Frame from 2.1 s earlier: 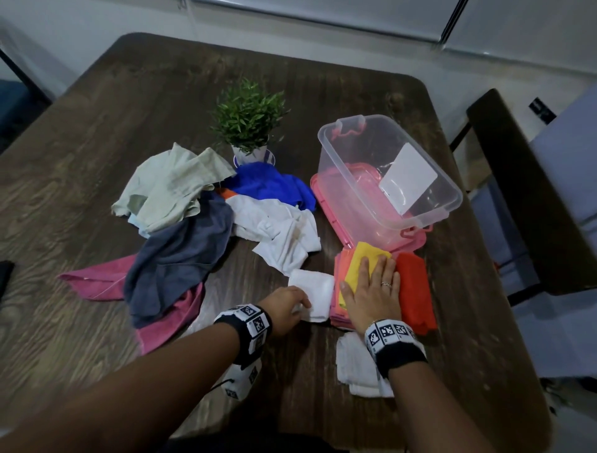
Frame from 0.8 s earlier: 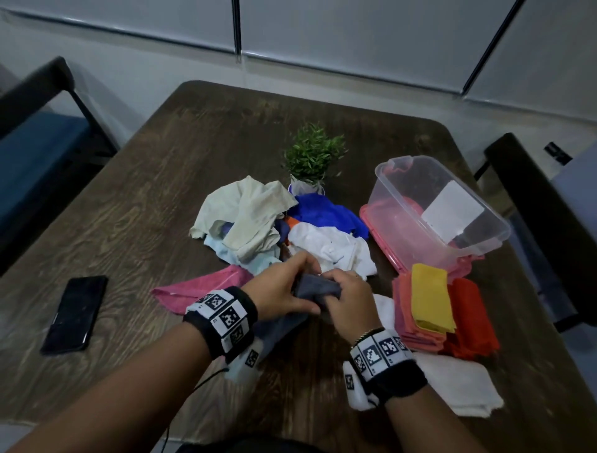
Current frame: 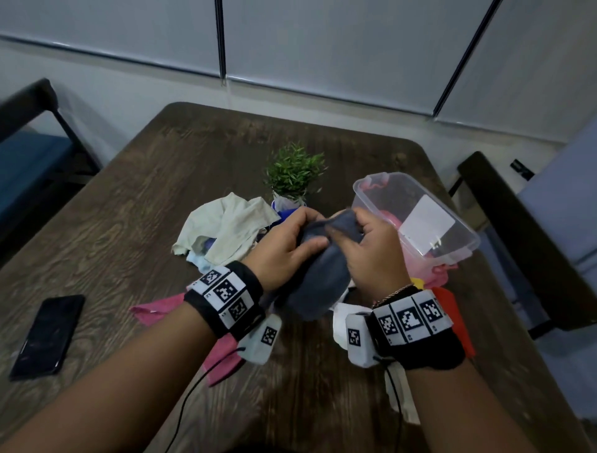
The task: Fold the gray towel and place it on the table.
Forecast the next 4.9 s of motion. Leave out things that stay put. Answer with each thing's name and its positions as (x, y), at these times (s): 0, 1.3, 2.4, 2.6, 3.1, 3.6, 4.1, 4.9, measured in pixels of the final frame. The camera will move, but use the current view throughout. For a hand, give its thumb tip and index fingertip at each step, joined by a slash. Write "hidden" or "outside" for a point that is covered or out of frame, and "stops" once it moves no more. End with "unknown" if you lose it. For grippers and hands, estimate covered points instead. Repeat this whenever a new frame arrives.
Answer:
gray towel: (319, 269) (335, 282) (285, 349) (286, 349) (295, 284) (289, 323) (283, 352) (287, 352)
left hand: (323, 237)/(324, 229) (279, 245)/(287, 248) (241, 296)/(244, 293) (240, 285)/(245, 282) (224, 246)/(230, 244) (234, 247)/(240, 245) (222, 368)/(227, 364) (275, 319)/(282, 292)
right hand: (329, 228)/(331, 220) (414, 208)/(410, 214) (352, 319)/(350, 314) (358, 313)/(353, 308) (375, 276)/(372, 270) (372, 272)/(369, 268) (353, 371)/(345, 367) (328, 351)/(324, 341)

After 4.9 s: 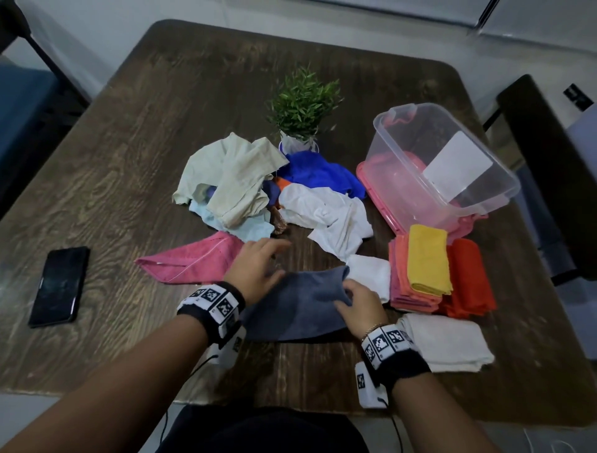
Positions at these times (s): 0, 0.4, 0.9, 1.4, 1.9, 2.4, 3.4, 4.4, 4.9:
gray towel: (297, 305) (327, 277) (324, 228) (317, 278) (314, 305) (312, 293) (320, 300) (423, 268) (488, 267)
left hand: (284, 272)/(290, 244) (320, 231)/(311, 224) (304, 171)/(303, 162) (291, 299)/(290, 294) (288, 311)/(286, 308) (288, 288)/(288, 278) (300, 289)/(301, 283) (378, 254)/(365, 217) (433, 278)/(442, 262)
right hand: (340, 303)/(335, 293) (361, 249)/(367, 242) (378, 186)/(373, 178) (353, 301)/(347, 301) (348, 300)/(343, 295) (311, 326)/(315, 310) (333, 302)/(334, 300) (396, 276)/(408, 240) (486, 272)/(482, 256)

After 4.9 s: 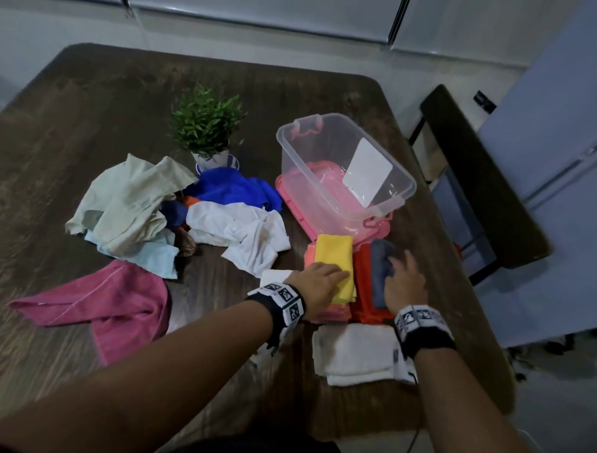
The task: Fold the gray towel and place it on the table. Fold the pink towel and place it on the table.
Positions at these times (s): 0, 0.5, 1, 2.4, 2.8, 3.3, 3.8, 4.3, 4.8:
gray towel: (381, 271) (362, 267) (362, 272) (348, 274) stops
pink towel: (104, 304) (104, 304) (104, 304) (169, 308) (175, 241) (173, 235) (195, 323) (198, 345) (201, 342)
left hand: (336, 287)/(347, 270) (346, 291)/(346, 258) (347, 273)/(344, 247) (134, 280)/(144, 265) (77, 200)/(79, 203) (64, 162)/(64, 156) (113, 360)/(116, 359) (122, 319)/(120, 323) (130, 316)/(135, 300)
right hand: (392, 275)/(391, 259) (361, 279)/(366, 252) (361, 273)/(363, 249) (180, 260)/(171, 253) (216, 205)/(207, 194) (230, 188)/(219, 179) (250, 354)/(238, 365) (261, 324)/(259, 328) (252, 335)/(266, 335)

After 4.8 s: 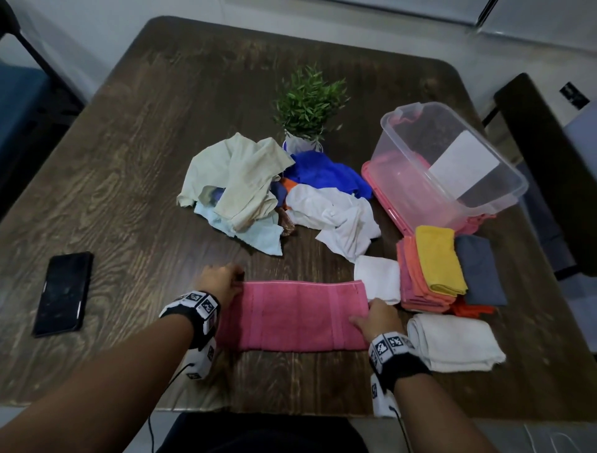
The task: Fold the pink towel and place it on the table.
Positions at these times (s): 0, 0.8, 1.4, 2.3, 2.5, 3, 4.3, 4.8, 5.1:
pink towel: (295, 316) (292, 311) (308, 313) (282, 310) (301, 311) (308, 254) (307, 330) (449, 263) (452, 252)
left hand: (241, 286)/(243, 272) (235, 294)/(234, 282) (260, 287)/(267, 288) (258, 286)/(246, 272) (283, 298)/(284, 271) (292, 257)/(292, 250) (293, 316)/(297, 309) (406, 256)/(398, 229) (380, 272)/(391, 263)
right hand: (352, 315)/(363, 316) (351, 323)/(364, 322) (361, 316)/(367, 296) (304, 312)/(309, 310) (327, 301)/(322, 297) (338, 279)/(330, 265) (310, 333)/(309, 305) (457, 265)/(458, 249) (460, 257)/(458, 241)

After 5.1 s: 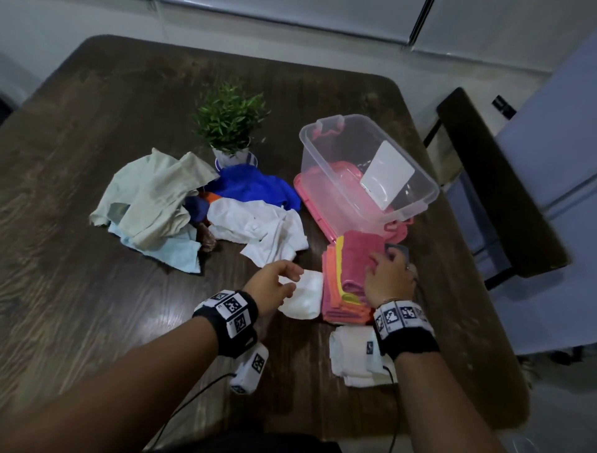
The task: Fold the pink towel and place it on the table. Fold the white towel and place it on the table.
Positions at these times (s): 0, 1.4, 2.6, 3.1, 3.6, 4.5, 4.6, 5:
pink towel: (360, 262) (343, 269) stops
white towel: (261, 228) (260, 225) (208, 231) (208, 247) (207, 217) (210, 46) (201, 58) (213, 216)
left hand: (290, 286)/(300, 275) (246, 207)/(250, 200) (200, 214)/(210, 159) (176, 180)/(175, 131) (115, 94)/(137, 107) outside outside outside
right hand: (371, 266)/(372, 250) (283, 252)/(285, 237) (202, 194)/(200, 179) (249, 183)/(247, 174) (265, 173)/(267, 172) outside outside (308, 19)/(307, 5)

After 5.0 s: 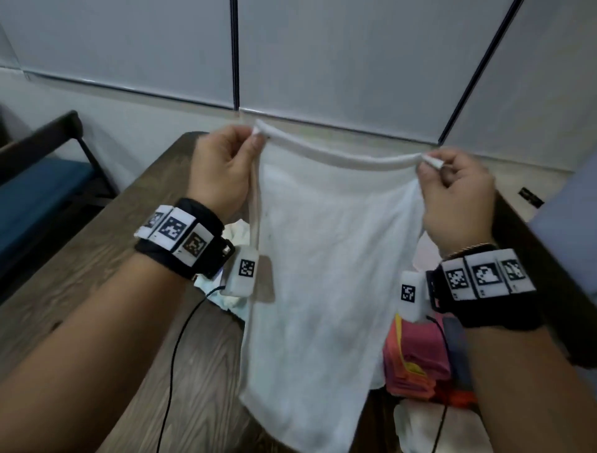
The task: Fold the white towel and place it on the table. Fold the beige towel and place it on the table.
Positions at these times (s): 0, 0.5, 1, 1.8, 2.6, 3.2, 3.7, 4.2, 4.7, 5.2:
white towel: (326, 280) (300, 367) (300, 378) (299, 369) (283, 372) (280, 383) (285, 383) (283, 381) (336, 365) (359, 358)
left hand: (262, 134)/(268, 140) (255, 311)/(259, 310) (244, 365)/(249, 366) (271, 420)/(280, 419) (238, 352)/(240, 355) (250, 368)/(249, 360) (271, 338)/(273, 365) (258, 357)/(255, 359) (327, 357)/(321, 343) (354, 350)/(336, 333)
right hand: (422, 162)/(423, 155) (363, 335)/(355, 331) (362, 405)/(369, 416) (345, 407)/(350, 398) (331, 358)/(328, 347) (323, 378)/(332, 358) (288, 369)/(298, 350) (291, 394)/(304, 387) (354, 368)/(353, 358) (380, 393)/(381, 403)

